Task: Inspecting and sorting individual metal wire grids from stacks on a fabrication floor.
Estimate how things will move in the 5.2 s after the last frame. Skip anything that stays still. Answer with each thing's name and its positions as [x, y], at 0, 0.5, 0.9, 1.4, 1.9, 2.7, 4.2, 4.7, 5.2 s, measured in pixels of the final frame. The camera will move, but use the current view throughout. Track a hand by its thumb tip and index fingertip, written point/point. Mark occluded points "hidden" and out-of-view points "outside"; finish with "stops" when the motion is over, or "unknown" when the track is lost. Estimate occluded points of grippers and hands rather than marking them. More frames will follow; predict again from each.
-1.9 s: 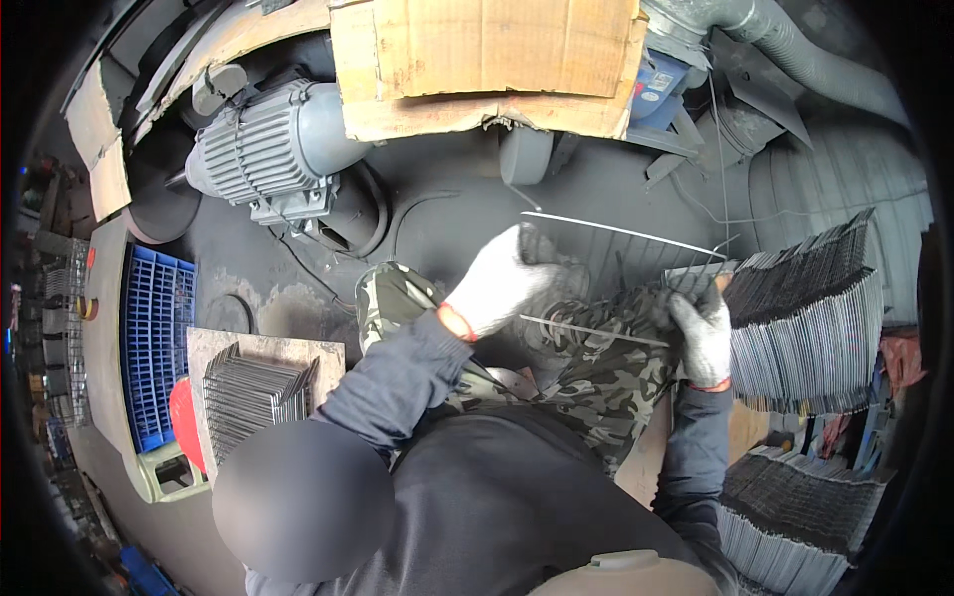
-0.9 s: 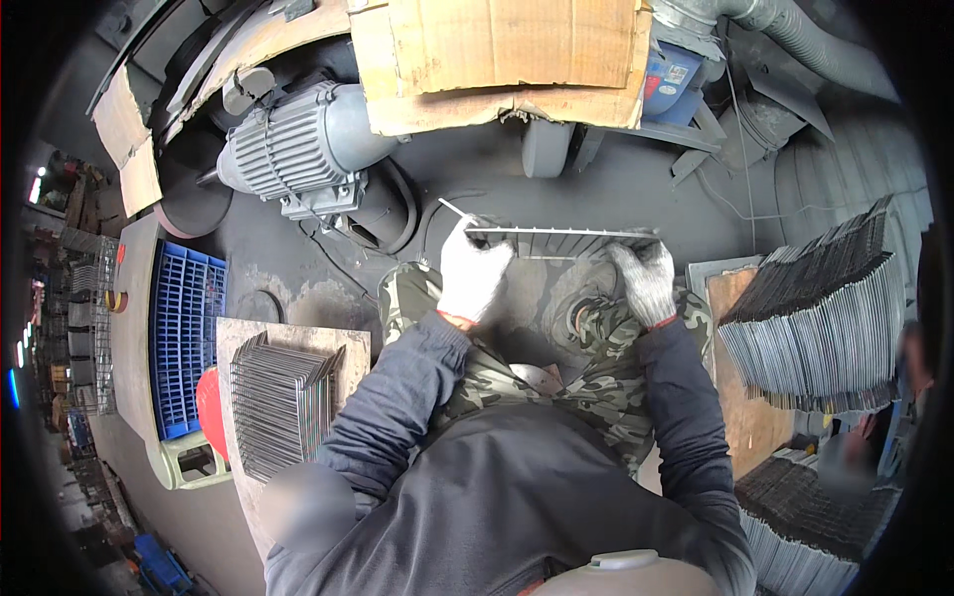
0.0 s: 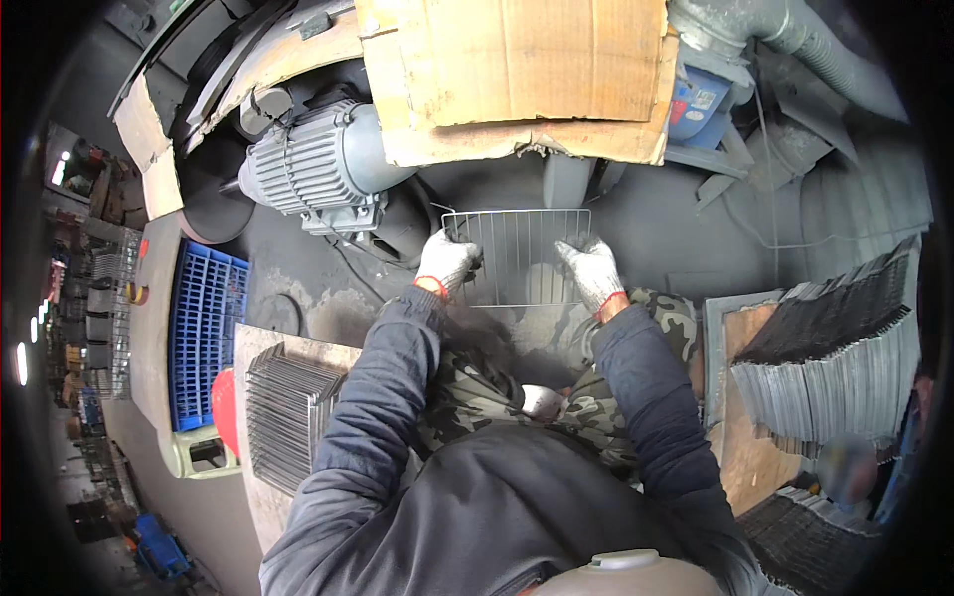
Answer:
metal wire grid: [516, 258] hidden [913, 338] [882, 334] [835, 316] hidden hidden hidden hidden
metal wire grid: hidden hidden hidden hidden hidden [300, 405] [474, 367] [529, 355] [514, 373]
left hand: [479, 249]/[474, 242] [519, 267]/[513, 249] [556, 311]/[553, 301] [549, 330]/[546, 324] [498, 357]/[498, 340] [247, 407]/[246, 406] [407, 323]/[406, 310] [454, 317]/[453, 304] [441, 335]/[440, 322]

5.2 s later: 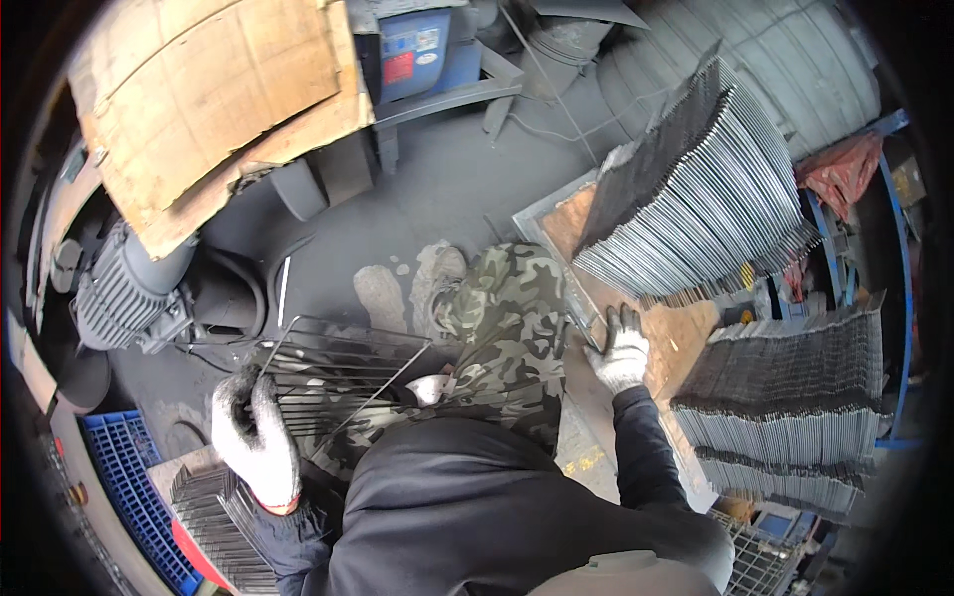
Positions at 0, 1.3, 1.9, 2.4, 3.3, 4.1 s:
metal wire grid: [337, 384] [383, 245] [383, 245] [371, 256] [325, 290] [342, 266]
left hand: [255, 385]/[249, 374] [334, 258]/[331, 250] [334, 256]/[332, 254] [321, 266]/[323, 270] [273, 299]/[279, 309] [299, 276]/[306, 278]
right hand: [590, 349]/[613, 309] [430, 211]/[433, 216] [422, 203]/[424, 219] [405, 212]/[407, 220] [356, 243]/[375, 252] [397, 220]/[390, 221]

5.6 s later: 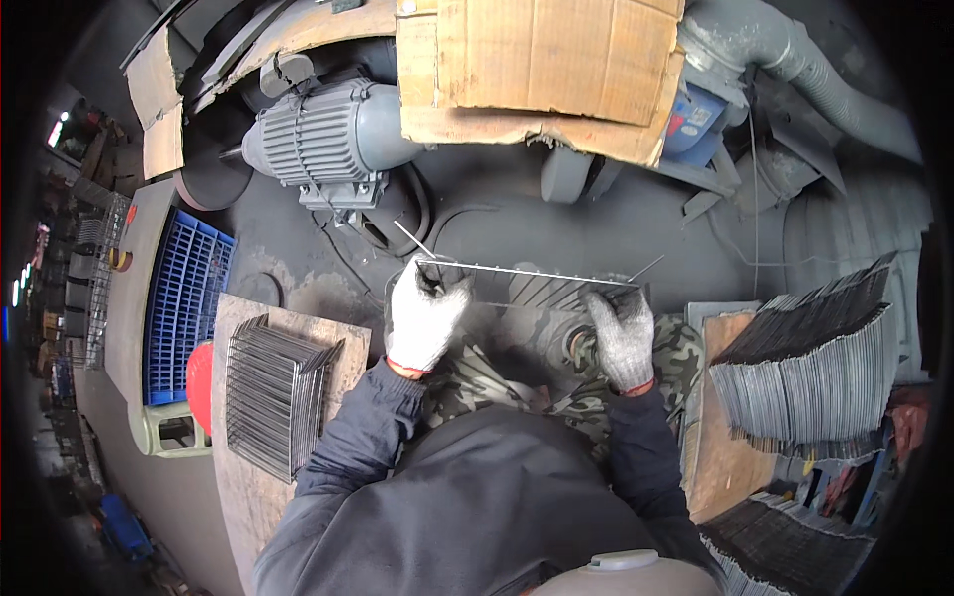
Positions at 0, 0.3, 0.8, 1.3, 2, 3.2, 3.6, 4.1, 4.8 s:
metal wire grid: [525, 288] [525, 289] [527, 275] [608, 252] [560, 278] [521, 263] [583, 263] [547, 262] [560, 259]
left hand: [465, 282]/[454, 271] [467, 283]/[458, 270] [467, 277]/[458, 263] [507, 278]/[452, 236] [524, 272]/[512, 265] [488, 246]/[486, 248] [551, 235]/[541, 241] [506, 236]/[503, 237] [526, 234]/[524, 241]
right hand: [589, 299]/[596, 283] [587, 299]/[597, 279] [600, 284]/[666, 268] [614, 301]/[621, 290] [613, 267]/[616, 257] [571, 243]/[575, 251] [637, 244]/[632, 244] [605, 275]/[596, 258] [622, 268]/[613, 261]

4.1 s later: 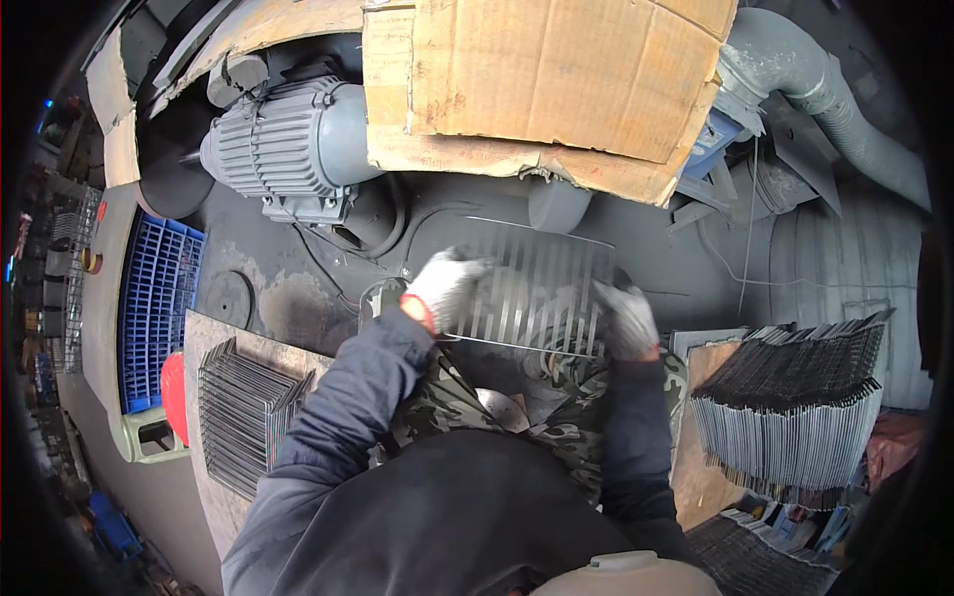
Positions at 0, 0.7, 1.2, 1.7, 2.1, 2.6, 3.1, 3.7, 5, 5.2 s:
metal wire grid: [531, 288] [547, 290] [455, 284] [485, 325] [520, 304] [527, 276] [502, 293] [498, 272] [471, 291] [480, 316]
left hand: [488, 262]/[484, 261] [510, 262]/[508, 266] [402, 270]/[405, 274] [428, 325]/[427, 308] [474, 304]/[466, 299] [494, 265]/[488, 263] [451, 273]/[451, 273] [425, 248]/[446, 248] [400, 282]/[416, 283] [399, 307]/[424, 306]
right hand: [592, 300]/[584, 282] [613, 305]/[603, 294] [519, 279]/[512, 268] [555, 335]/[548, 312] [579, 299]/[581, 281] [579, 267]/[580, 262] [576, 267]/[554, 266] [586, 249]/[570, 261] [562, 261]/[539, 280] [567, 284]/[538, 295]

